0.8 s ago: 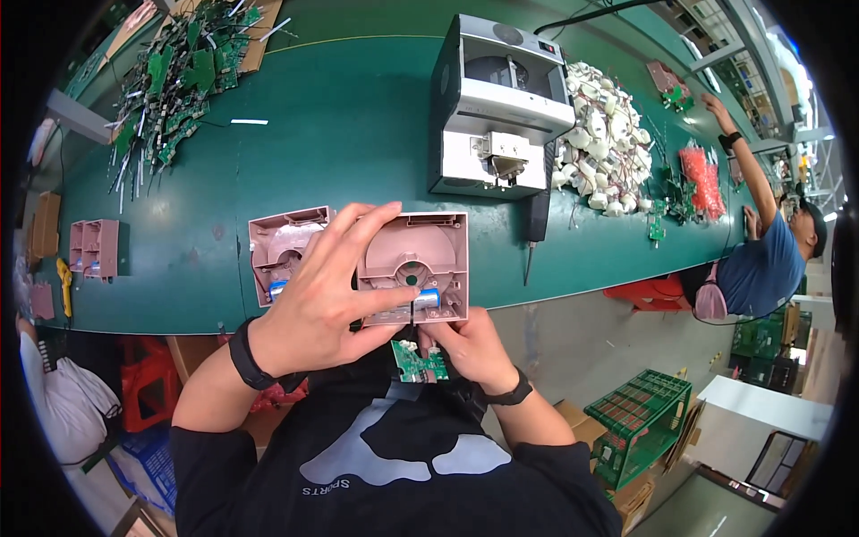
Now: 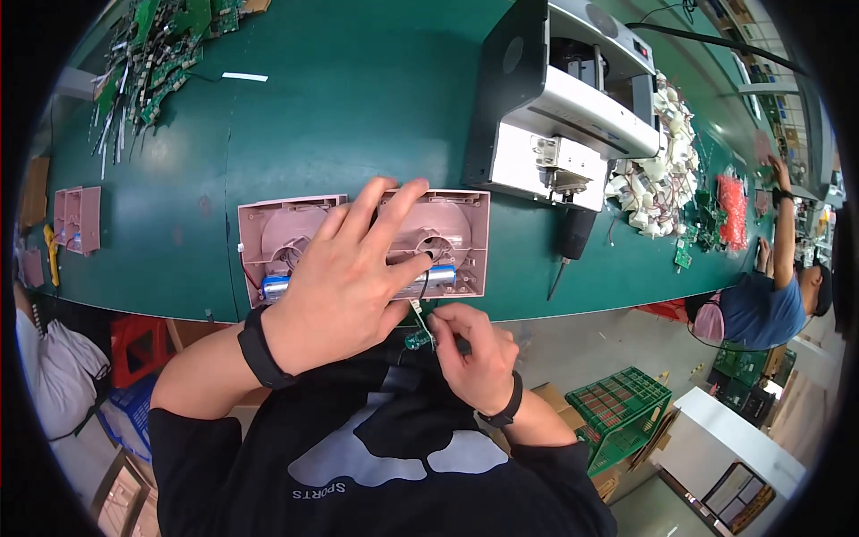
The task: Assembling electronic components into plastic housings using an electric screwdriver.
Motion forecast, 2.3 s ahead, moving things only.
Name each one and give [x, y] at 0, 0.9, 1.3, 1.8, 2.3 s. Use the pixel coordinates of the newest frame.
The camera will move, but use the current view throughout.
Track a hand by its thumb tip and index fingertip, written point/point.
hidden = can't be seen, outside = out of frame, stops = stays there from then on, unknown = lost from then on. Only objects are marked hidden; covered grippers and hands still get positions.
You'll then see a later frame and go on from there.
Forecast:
green circuit board with wire: hidden hidden hidden [291, 260] [424, 442]
left hand: [389, 300]/[416, 263] [381, 294]/[404, 249] [162, 117]/[155, 107] [249, 293]/[265, 266] [226, 309]/[201, 251]
right hand: [432, 319]/[440, 308] [503, 341]/[516, 330] [503, 330]/[514, 325] [438, 346]/[450, 299] [444, 405]/[429, 390]

